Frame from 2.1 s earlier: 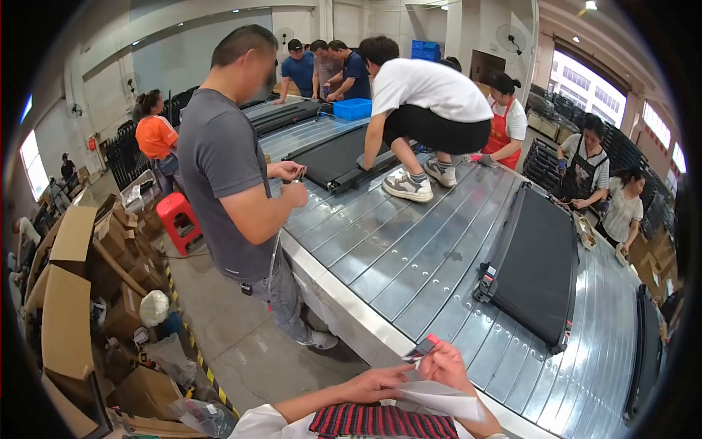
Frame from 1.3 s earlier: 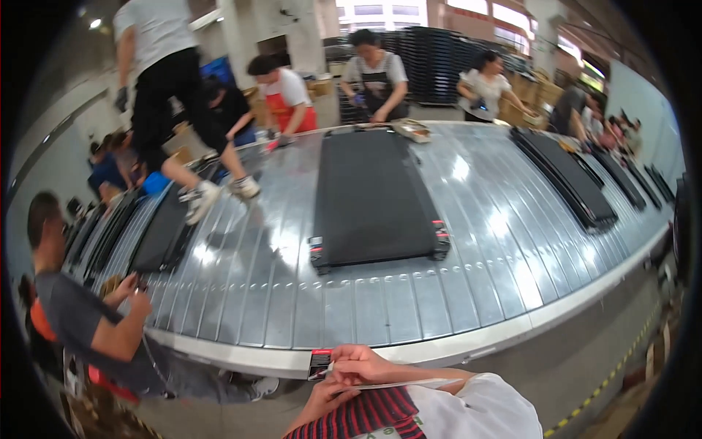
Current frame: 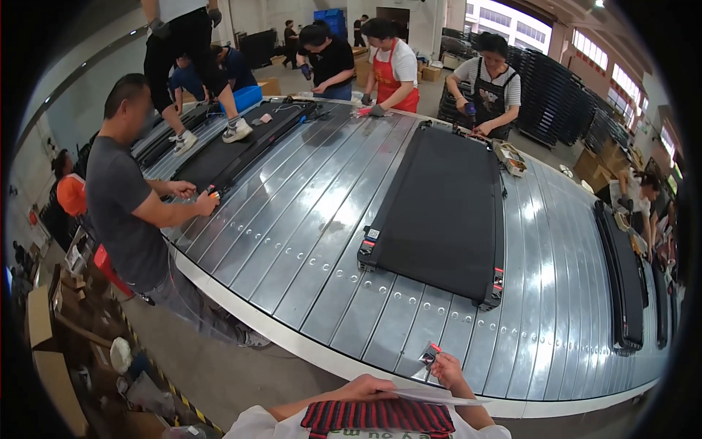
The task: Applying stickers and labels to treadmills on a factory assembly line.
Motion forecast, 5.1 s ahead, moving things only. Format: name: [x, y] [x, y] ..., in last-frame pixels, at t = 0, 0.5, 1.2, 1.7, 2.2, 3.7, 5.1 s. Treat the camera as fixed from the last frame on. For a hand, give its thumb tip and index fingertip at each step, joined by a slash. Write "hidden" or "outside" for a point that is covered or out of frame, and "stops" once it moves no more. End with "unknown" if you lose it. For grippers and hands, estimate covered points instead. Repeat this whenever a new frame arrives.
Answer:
red and black warning sticker: [430, 354] [430, 352] [428, 354] [390, 327] [376, 323] [379, 335] [383, 333]
white sticker backing sheets: [437, 397] [445, 392] [431, 390] [337, 326] [341, 335] [362, 351] [370, 347]
left hand: [395, 397]/[395, 395] [406, 396]/[407, 392] [401, 390]/[404, 386] [303, 326]/[309, 320] [298, 339]/[310, 333] [323, 345]/[337, 338] [331, 344]/[345, 336]
right hand: [438, 356]/[435, 357] [439, 355]/[436, 355] [437, 356]/[435, 357] [398, 331]/[397, 332] [383, 326]/[382, 328] [387, 336]/[385, 338] [386, 337]/[386, 340]

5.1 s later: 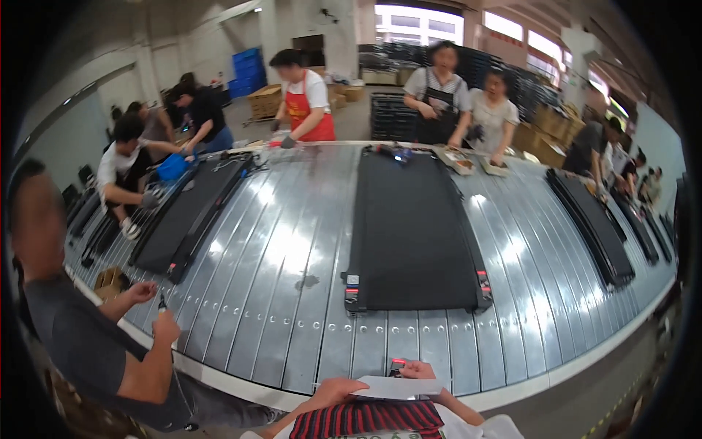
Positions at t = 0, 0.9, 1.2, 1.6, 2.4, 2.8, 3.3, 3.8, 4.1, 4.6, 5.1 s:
white sticker backing sheets: [395, 387] [386, 393] [340, 342] [368, 348] [461, 371] [457, 368] [456, 367] [452, 372] stops
left hand: [357, 397]/[367, 386] [348, 383]/[359, 374] [301, 339]/[305, 328] [325, 355]/[327, 341] [449, 397]/[438, 394] [447, 397]/[436, 392] [445, 395]/[435, 395] stops
right hand: [401, 370]/[402, 373] [401, 374]/[403, 376] [406, 375]/[408, 374] [417, 375]/[415, 375] [450, 370]/[448, 363] [452, 377]/[448, 371] [460, 381]/[452, 378] [444, 366]/[436, 363] [438, 367]/[429, 365] [453, 369]/[442, 369] [455, 365]/[442, 366]

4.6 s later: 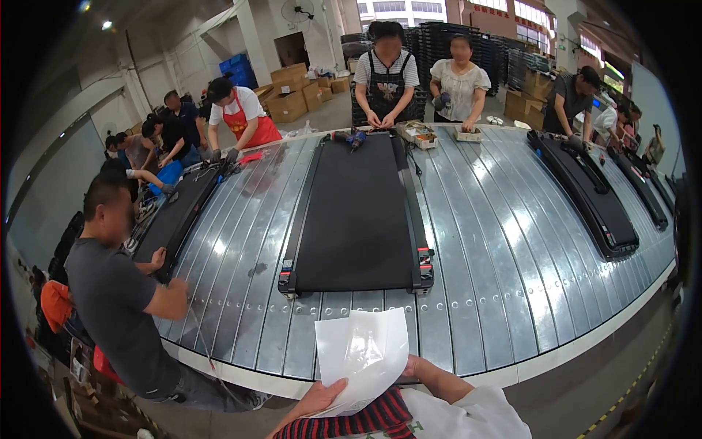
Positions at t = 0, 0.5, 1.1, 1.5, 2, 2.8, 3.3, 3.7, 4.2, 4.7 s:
white sticker backing sheets: [361, 356] [362, 356] [361, 354] [368, 354] [373, 351] [372, 356] [379, 351] [372, 353] [368, 357] [373, 364]
left hand: [344, 379]/[349, 376] [345, 379]/[348, 376] [345, 378]/[348, 376] [348, 380]/[349, 379] [351, 379]/[353, 382] [351, 383]/[351, 383] [356, 381]/[354, 378] [355, 386]/[355, 384] [352, 389]/[347, 380] [356, 396]/[355, 383]
right hand: [384, 355]/[375, 355] [386, 351]/[375, 351] [386, 344]/[376, 344] [375, 343]/[365, 343] [359, 342]/[351, 344] [376, 336]/[368, 337] [344, 330]/[337, 332] [342, 337]/[336, 338] [393, 322]/[385, 321] [400, 332]/[394, 330]

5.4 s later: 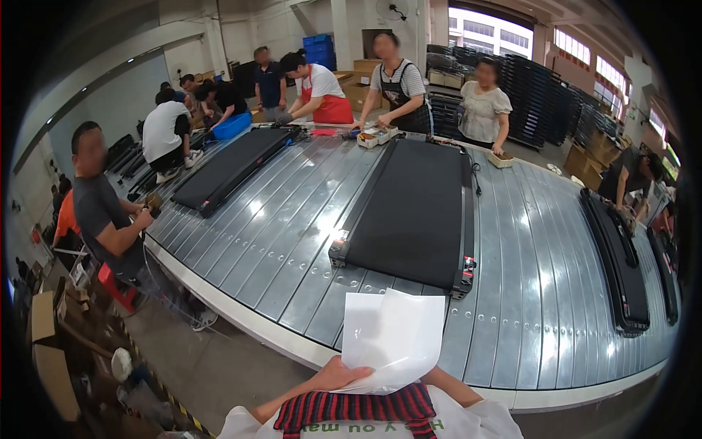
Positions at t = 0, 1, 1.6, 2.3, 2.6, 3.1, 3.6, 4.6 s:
red and black warning sticker: hidden hidden hidden [413, 289] [277, 256] [215, 270] [229, 231] [224, 205]
white sticker backing sheets: [392, 338] [396, 326] [388, 328] [307, 311] [249, 298] [207, 295] [198, 274] [191, 231]
left hand: [371, 371]/[368, 362] [375, 358]/[374, 361] [369, 360]/[370, 360] [290, 327]/[291, 321] [235, 312]/[241, 304] [195, 310]/[203, 306] [177, 282]/[181, 280] [188, 223]/[190, 226]
right hand: [406, 326]/[400, 325] [330, 314]/[326, 315] [347, 322]/[343, 323] [420, 291]/[423, 302] [284, 261]/[286, 267] [219, 268]/[222, 270] [232, 232]/[234, 232] [226, 204]/[226, 206]

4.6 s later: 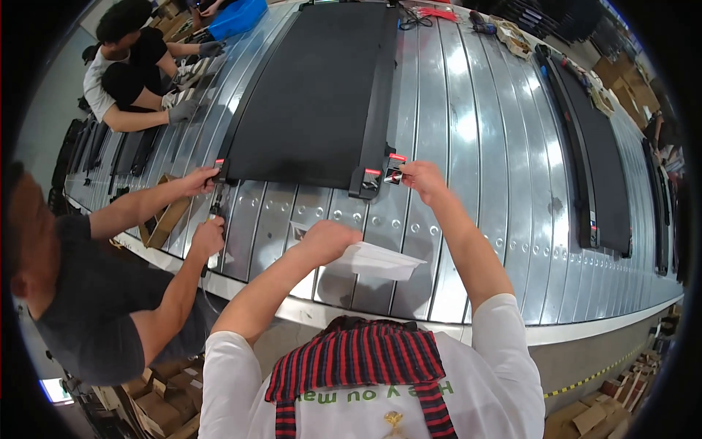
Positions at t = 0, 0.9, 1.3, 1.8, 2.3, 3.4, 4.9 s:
red and black warning sticker: [395, 168] [373, 149] stops
white sticker backing sheets: [367, 257] [366, 211] stops
left hand: [343, 241]/[350, 242] [354, 196]/[356, 193] [352, 197]/[355, 193] [353, 195]/[357, 191] [356, 192]/[360, 190] [364, 190]/[366, 189] [363, 192]/[366, 189]
right hand: [401, 166]/[401, 169] [382, 156]/[385, 158] [383, 156]/[384, 158] [382, 155]/[385, 157] [383, 155]/[385, 158] [385, 160]/[387, 162] [371, 156]/[389, 169]

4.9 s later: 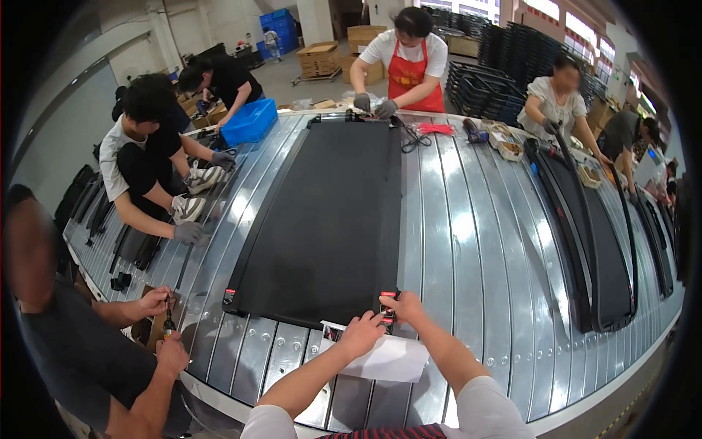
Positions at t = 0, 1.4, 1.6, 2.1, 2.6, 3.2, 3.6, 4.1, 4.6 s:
white sticker backing sheets: [378, 356] [406, 398] [416, 400] [379, 413] [289, 393] [289, 386] [285, 379] [255, 413] outside
left hand: [374, 335]/[377, 332] [390, 427]/[386, 413] [402, 429]/[397, 417] [362, 438]/[361, 426] [269, 412]/[278, 396] [269, 399]/[281, 382] [302, 419]/[298, 392] outside/[282, 419] outside/[298, 416]
right hand: [381, 299]/[397, 309] [448, 419]/[442, 414] [454, 419]/[449, 413] [425, 431]/[422, 427] [350, 422]/[349, 409] [349, 419]/[356, 397] [347, 407]/[347, 393] [323, 414]/[320, 397] outside/[343, 424]

